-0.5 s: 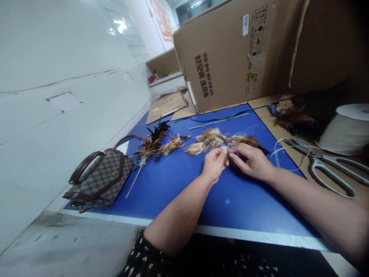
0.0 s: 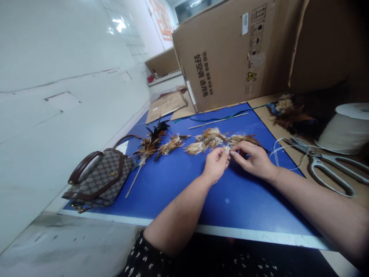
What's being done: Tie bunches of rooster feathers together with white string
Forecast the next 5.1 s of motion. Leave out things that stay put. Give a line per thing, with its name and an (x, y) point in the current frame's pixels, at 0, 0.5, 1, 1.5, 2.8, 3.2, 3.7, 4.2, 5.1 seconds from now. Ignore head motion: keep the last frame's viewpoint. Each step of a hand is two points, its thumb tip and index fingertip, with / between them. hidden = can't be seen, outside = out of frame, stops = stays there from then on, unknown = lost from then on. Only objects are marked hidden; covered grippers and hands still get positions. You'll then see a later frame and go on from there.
small bunch of tan rooster feathers: (227, 153) (229, 154) (230, 156) (230, 154) (243, 169) (227, 154) (214, 148) (217, 151) (226, 158)
left hand: (232, 149)/(227, 155) (233, 151)/(230, 158) (234, 152)/(231, 161) (233, 152)/(232, 157) (238, 158)/(241, 159) (225, 146)/(224, 148) (210, 138)/(210, 140) (212, 140)/(211, 142) (225, 146)/(225, 146)
right hand: (233, 154)/(231, 154) (234, 151)/(232, 147) (234, 152)/(229, 149) (234, 151)/(227, 147) (236, 159)/(236, 167) (232, 157)/(233, 164) (238, 149)/(236, 149) (237, 155)/(240, 158) (234, 149)/(236, 152)

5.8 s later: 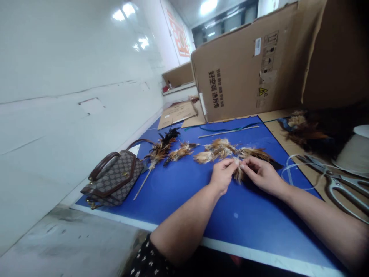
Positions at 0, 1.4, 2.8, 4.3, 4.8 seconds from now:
small bunch of tan rooster feathers: (238, 171) (236, 179) (236, 179) (236, 166) (238, 176)
left hand: (241, 161)/(242, 163) (245, 164)/(244, 170) (246, 166)/(243, 171) (243, 168)/(245, 164) (244, 166)/(240, 165)
right hand: (241, 165)/(242, 170) (248, 167)/(240, 161) stops

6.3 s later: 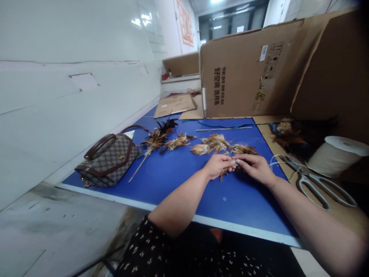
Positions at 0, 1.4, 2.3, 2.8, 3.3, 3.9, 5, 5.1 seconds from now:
small bunch of tan rooster feathers: (229, 168) (217, 152) (220, 152) (221, 153) (228, 166) (230, 171) (230, 180) (230, 179)
length of white string: (277, 160) (269, 168) (271, 166) (277, 150) (241, 158) (241, 168) (242, 174) (243, 174)
left hand: (237, 163)/(235, 165) (221, 146)/(220, 152) (224, 148)/(223, 154) (226, 148)/(224, 154) (235, 154)/(235, 157) (242, 161)/(237, 165) (246, 175)/(240, 178) (246, 174)/(240, 177)
right hand: (237, 161)/(232, 160) (263, 153)/(259, 152) (280, 163)/(274, 163) (283, 140)/(279, 139) (245, 164)/(245, 165) (244, 168)/(243, 167) (243, 173)/(239, 172) (243, 170)/(241, 172)

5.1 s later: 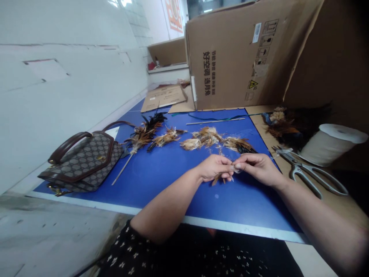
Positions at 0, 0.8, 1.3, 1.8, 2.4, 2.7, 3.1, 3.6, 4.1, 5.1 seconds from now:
small bunch of tan rooster feathers: (222, 175) (228, 159) (236, 161) (232, 165) (233, 156) (233, 155) (232, 155) (229, 152) (230, 157) (228, 165)
length of white string: (236, 168) (235, 162) (240, 159) (268, 158) (271, 160) (268, 162) (267, 163) (268, 162) (270, 160) (272, 159)
left hand: (239, 169)/(233, 172) (230, 159)/(228, 163) (238, 162)/(236, 165) (232, 168)/(235, 173) (235, 155)/(233, 158) (234, 154)/(232, 158) (232, 156)/(231, 160) (232, 151)/(229, 154) (233, 156)/(231, 157) (237, 157)/(233, 159)
right hand: (236, 165)/(234, 167) (238, 163)/(239, 167) (240, 156)/(241, 162) (236, 167)/(239, 172) (235, 160)/(237, 167) (235, 161)/(237, 168) (234, 162)/(238, 170) (234, 161)/(234, 155) (236, 159)/(234, 151) (236, 156)/(234, 158)

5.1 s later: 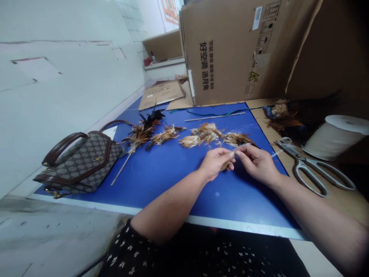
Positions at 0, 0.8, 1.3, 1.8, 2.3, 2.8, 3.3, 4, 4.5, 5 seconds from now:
small bunch of tan rooster feathers: (228, 162) (231, 158) (227, 150) (230, 152) (233, 155) (231, 157) (234, 155) (230, 154) (229, 160) (229, 156)
left hand: (237, 154)/(233, 156) (237, 155)/(231, 156) (230, 147)/(224, 148) (233, 152)/(228, 151) (236, 152)/(232, 153) (238, 157)/(231, 158) (238, 153)/(231, 153) (231, 151)/(226, 152) (236, 151)/(230, 151) (232, 150)/(232, 149)
right hand: (237, 153)/(235, 155) (236, 154)/(234, 156) (235, 156)/(233, 158) (237, 160)/(234, 161) (237, 156)/(239, 163) (235, 158)/(235, 161) (237, 153)/(237, 155) (232, 157)/(232, 161) (234, 156)/(231, 157) (234, 156)/(229, 156)

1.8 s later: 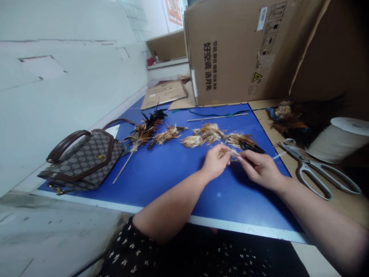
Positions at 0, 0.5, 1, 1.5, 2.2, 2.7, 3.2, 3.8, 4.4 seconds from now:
small bunch of tan rooster feathers: (232, 153) (236, 156) (234, 158) (237, 156) (232, 154) (232, 160) (231, 156) (230, 162) (230, 162)
right hand: (240, 161)/(237, 162) (239, 157)/(241, 164) (238, 159)/(238, 162) (240, 154)/(240, 156) (235, 158)/(234, 161) (237, 157)/(234, 158) (236, 157)/(232, 157) (238, 157)/(234, 157) (236, 158)/(235, 160)

